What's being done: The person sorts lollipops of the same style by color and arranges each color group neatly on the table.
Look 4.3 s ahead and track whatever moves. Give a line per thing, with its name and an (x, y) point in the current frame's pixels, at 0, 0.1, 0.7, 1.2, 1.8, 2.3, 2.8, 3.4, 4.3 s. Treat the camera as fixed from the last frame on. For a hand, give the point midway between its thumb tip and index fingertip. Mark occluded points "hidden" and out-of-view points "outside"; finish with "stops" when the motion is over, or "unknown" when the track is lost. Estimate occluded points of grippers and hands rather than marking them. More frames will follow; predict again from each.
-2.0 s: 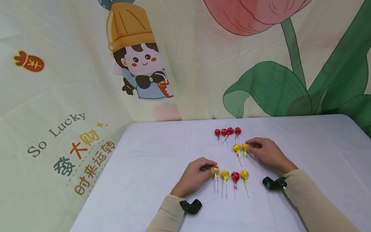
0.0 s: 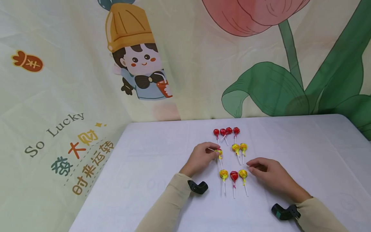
yellow lollipop: (220, 156) (221, 156) (225, 148) stops
left hand: (210, 149) (211, 149) (214, 142) (215, 142) (217, 142) (219, 142) (219, 143) (215, 144) (211, 157)

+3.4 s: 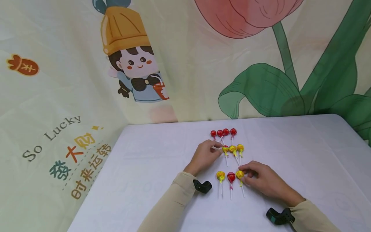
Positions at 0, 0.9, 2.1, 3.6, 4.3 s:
yellow lollipop: (241, 179) (241, 179) (240, 178) (245, 173) (250, 162)
left hand: (212, 149) (208, 162) (210, 171) stops
right hand: (228, 172) (229, 172) (228, 173) (232, 166) (237, 157)

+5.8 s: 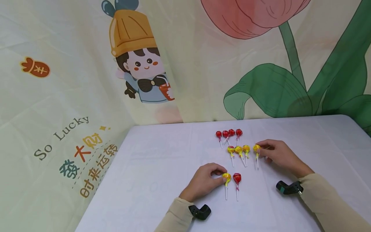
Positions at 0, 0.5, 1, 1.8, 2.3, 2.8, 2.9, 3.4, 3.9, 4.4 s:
yellow lollipop: (227, 181) (226, 181) (226, 181) (227, 180) (227, 180) (227, 180) (227, 180) (227, 179) (226, 177) (226, 171)

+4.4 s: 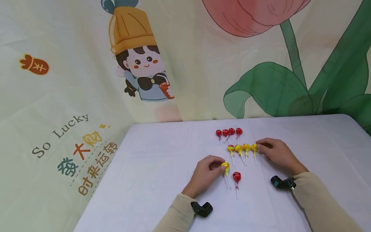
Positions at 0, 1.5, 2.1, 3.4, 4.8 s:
yellow lollipop: (226, 170) (222, 155) (222, 152) stops
left hand: (215, 163) (211, 149) (211, 147) stops
right hand: (245, 144) (248, 154) (240, 160) (227, 173) (227, 174)

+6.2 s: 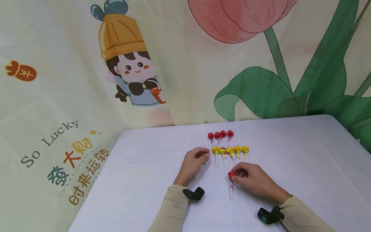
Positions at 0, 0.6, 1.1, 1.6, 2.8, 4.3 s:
red lollipop: (232, 179) (236, 170) (241, 158) (244, 144) (244, 134) (238, 135)
right hand: (221, 174) (225, 165) (231, 153) (233, 140) (233, 130) (228, 132)

